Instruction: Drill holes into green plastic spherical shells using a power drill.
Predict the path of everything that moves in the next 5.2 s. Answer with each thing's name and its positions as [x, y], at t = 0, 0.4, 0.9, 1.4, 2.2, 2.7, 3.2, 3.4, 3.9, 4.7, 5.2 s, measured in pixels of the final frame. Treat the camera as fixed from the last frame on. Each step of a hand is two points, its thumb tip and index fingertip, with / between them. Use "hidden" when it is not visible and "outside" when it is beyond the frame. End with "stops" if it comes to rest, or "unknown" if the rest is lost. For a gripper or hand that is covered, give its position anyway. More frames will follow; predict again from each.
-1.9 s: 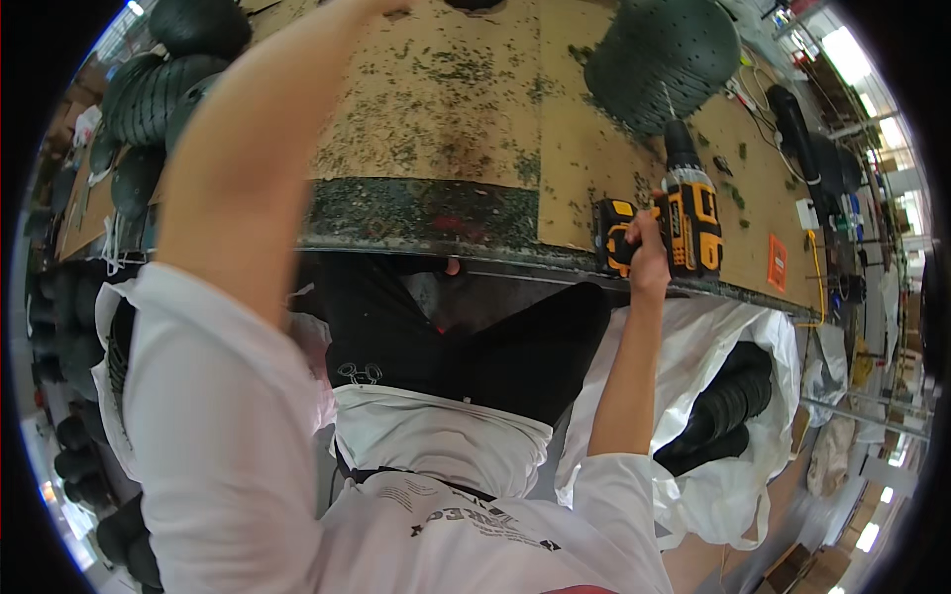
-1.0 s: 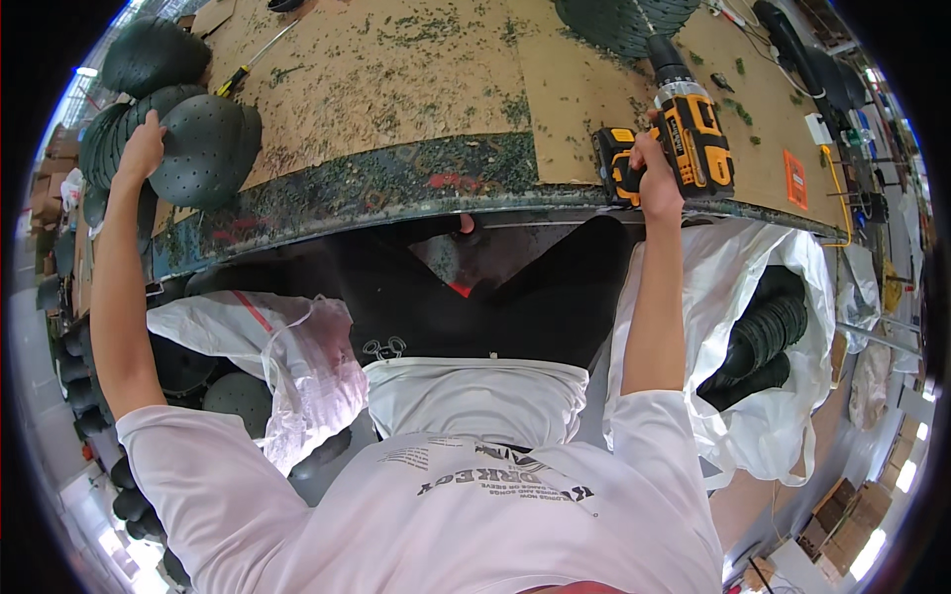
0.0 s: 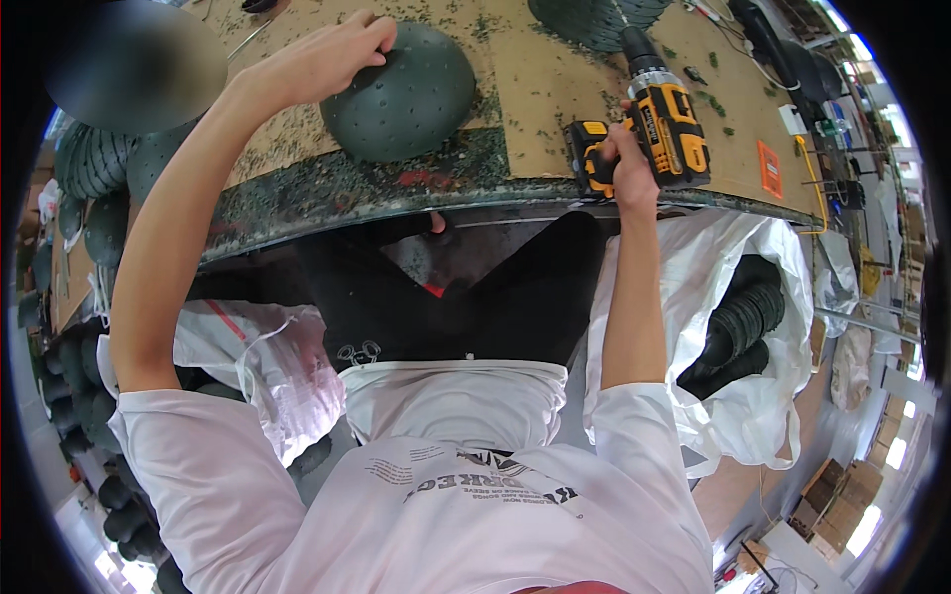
yellow and black cordless drill: [667, 126] [673, 130] [697, 160] [568, 283] [545, 270] [546, 273] [530, 268] [522, 264] [504, 262] [483, 259] [494, 272]
green perforated plastic dome shell: [398, 94] [417, 98] [425, 101] [427, 100] [420, 105] [422, 108] [415, 115] [413, 115] [422, 117] [418, 130] [419, 144]
left hand: [379, 48]/[381, 40] [416, 60]/[416, 44] [429, 98]/[429, 48] [426, 120]/[431, 67] [405, 102]/[411, 51] [398, 95]/[403, 46] [415, 101]/[423, 46] [426, 102]/[438, 44] [434, 98]/[437, 37] [424, 111]/[451, 46] [447, 141]/[466, 67]
right hand: [613, 125]/[620, 103] [619, 129]/[625, 107] [636, 154]/[646, 126] [517, 294]/[520, 268] [498, 281]/[498, 258] [502, 279]/[500, 262] [490, 277]/[492, 264] [491, 271]/[494, 259] [479, 276]/[500, 234] [466, 275]/[475, 240] [468, 284]/[483, 247]

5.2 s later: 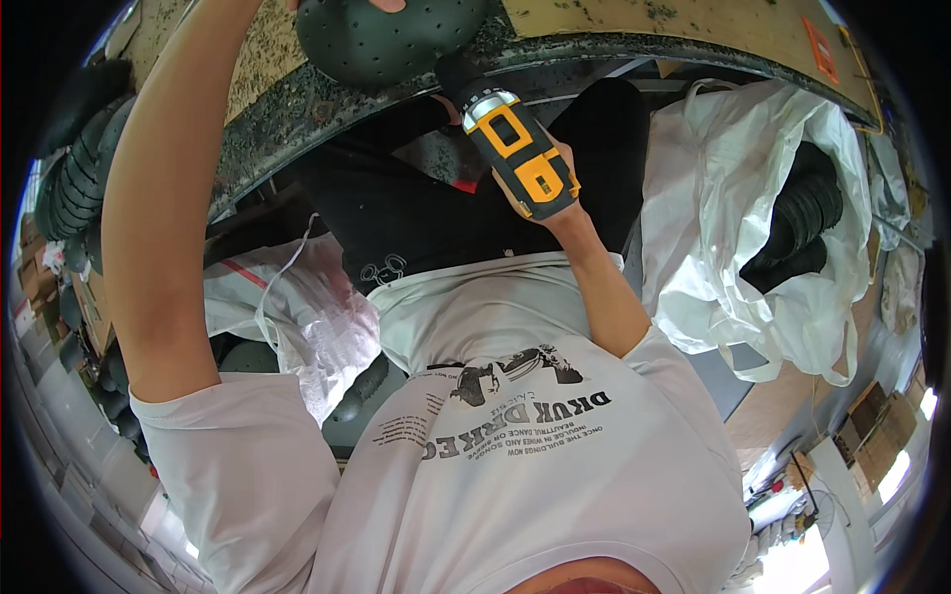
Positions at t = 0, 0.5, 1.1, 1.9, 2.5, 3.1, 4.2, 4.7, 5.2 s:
yellow and black cordless drill: [517, 153] [568, 217] [664, 174] [704, 54] outside outside outside outside outside
green perforated plastic dome shell: [389, 30] [392, 30] [390, 7] [385, 8] [384, 6] [384, 4] [389, 3] [396, 3] [398, 6]
left hand: [408, 8]/outside [404, 7]/outside [439, 45]/outside [456, 51]/outside unknown
right hand: [487, 172]/[498, 127] [539, 205]/[543, 188] [605, 199]/[612, 174] [637, 136]/[622, 95] [657, 98]/[625, 36] [628, 31]/outside outside outside outside

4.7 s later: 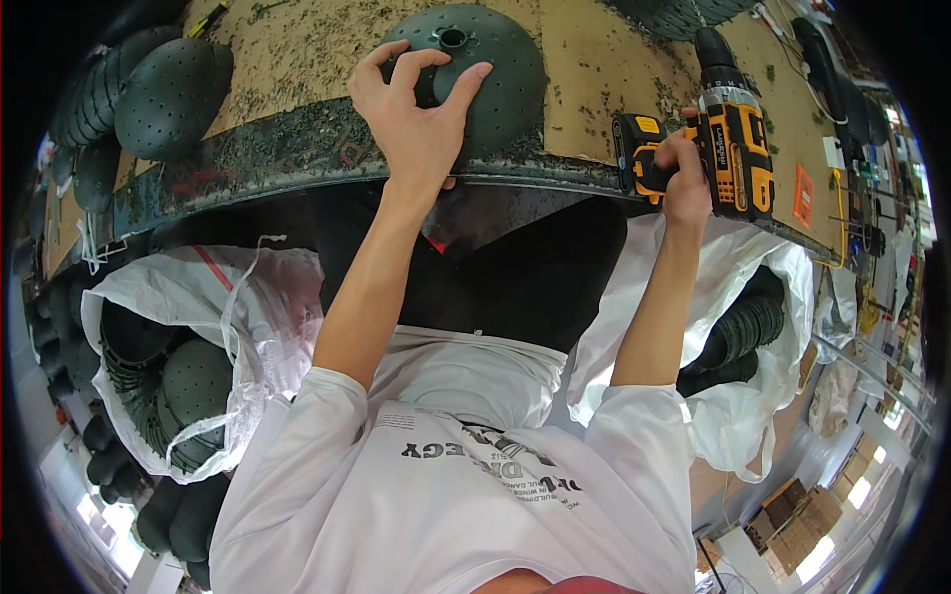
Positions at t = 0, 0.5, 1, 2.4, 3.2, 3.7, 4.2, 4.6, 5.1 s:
yellow and black cordless drill: [736, 148] [736, 151] [733, 146] [675, 245] [712, 185] [614, 98] [721, 283] [625, 309] [563, 286]
left hand: [473, 70]/[444, 56] [346, 48]/[328, 40] [460, 48]/[435, 16] [456, 28]/[465, 0] [457, 33]/[466, 6] [462, 35]/[471, 12] [489, 55]/[478, 4] [495, 74]/[462, 3] [496, 85]/outside
right hand: [671, 135]/[680, 109] [675, 134]/[679, 108] [673, 134]/[680, 107] [617, 260]/[614, 226] [665, 239]/[646, 203] [627, 176]/[623, 88] [653, 302]/[660, 265] [570, 313]/[577, 299] [519, 289]/[525, 277]

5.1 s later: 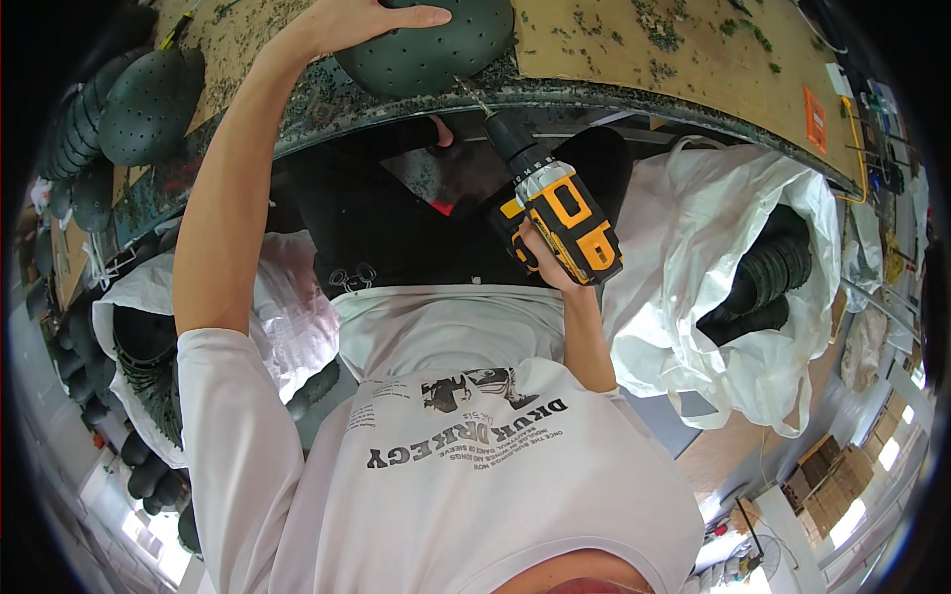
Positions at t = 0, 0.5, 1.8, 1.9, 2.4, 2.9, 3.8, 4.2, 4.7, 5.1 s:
yellow and black cordless drill: [568, 220] [557, 226] [695, 53] [696, 47] [712, 52] [719, 58] [717, 54] [716, 53] stops
green perforated plastic dome shell: [426, 33] [426, 33] [419, 23] [415, 18] [414, 46] [414, 46] [411, 5] [414, 6] [415, 13] [382, 20]
left hand: [449, 14]/outside [450, 17]/outside outside outside [351, 33]/[317, 18] [363, 112]/[391, 101] [363, 29]/[401, 2] [377, 31]/[402, 4] [375, 50]/[403, 38] [303, 60]/[325, 58]
right hand: [520, 228]/[525, 215] [517, 229]/[525, 206] [637, 41]/[635, 56] [635, 38]/[635, 26] [640, 38]/[638, 14] stops

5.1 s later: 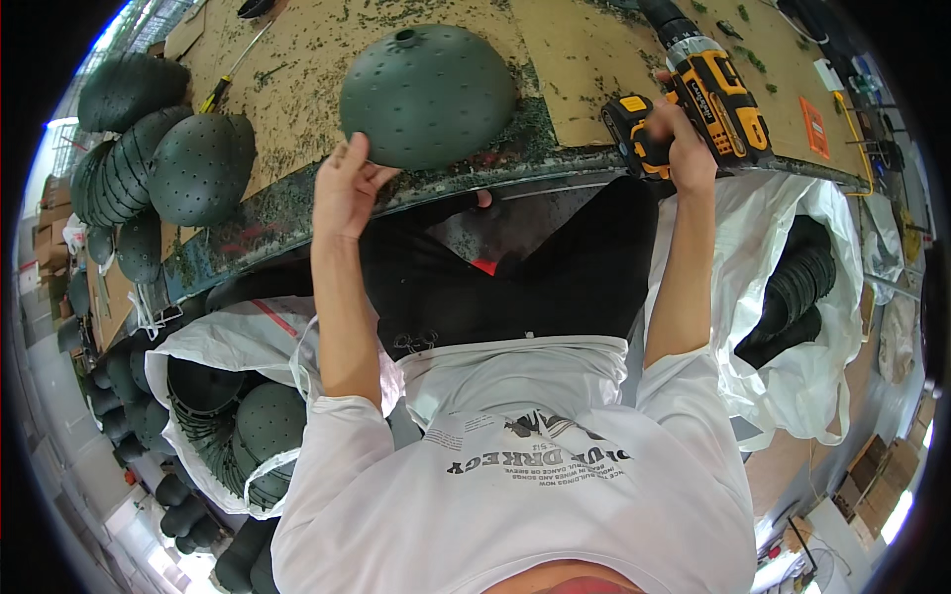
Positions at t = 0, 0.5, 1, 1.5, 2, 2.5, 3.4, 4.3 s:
yellow and black cordless drill: [716, 101] [720, 100] [727, 100] [744, 167] [743, 199] [698, 186] [617, 98] [737, 208]
green perforated plastic dome shell: [428, 97] [456, 104] [451, 112] [441, 112] [440, 105] [439, 103] [447, 105] [466, 104]
left hand: [361, 136]/[380, 134] [353, 114]/[377, 99] [465, 114]/[417, 47] [499, 128]/[439, 52] [510, 115]/[435, 53] [505, 127]/[436, 54] [511, 117]/[440, 47] [492, 114]/[440, 50]
right hand: [661, 100]/[657, 76] [659, 98]/[656, 74] [667, 101]/[666, 71] [687, 194]/[680, 156] [686, 232]/[673, 188] [662, 222]/[637, 182] [646, 171]/[607, 79] [696, 251]/[693, 219]

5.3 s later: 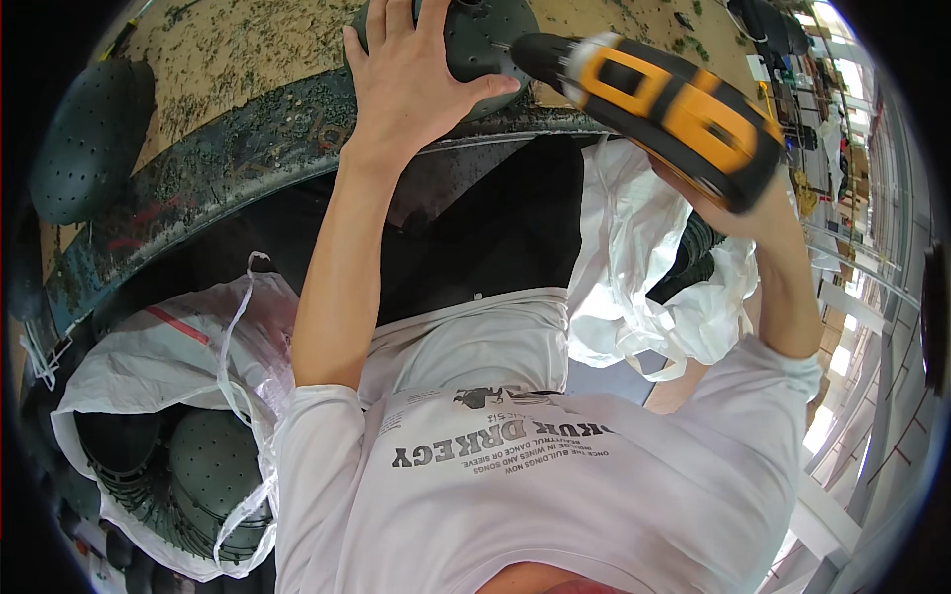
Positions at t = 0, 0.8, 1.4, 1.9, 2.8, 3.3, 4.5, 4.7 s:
yellow and black cordless drill: [669, 113] [566, 248] [550, 243] [560, 241] [582, 256] [689, 97] [693, 87] [691, 85]
green perforated plastic dome shell: [449, 45] [455, 55] [460, 58] [458, 58] [455, 58] [452, 50] outside outside
left hand: [500, 73]/outside [481, 20]/outside [486, 21]/outside unknown
right hand: [664, 173]/[665, 114] [532, 253]/[541, 242] [516, 254]/[528, 237] [522, 241]/[538, 218] [553, 256]/[565, 237] [655, 65]/[652, 74] [650, 63]/[649, 53] [648, 64]/[647, 43]

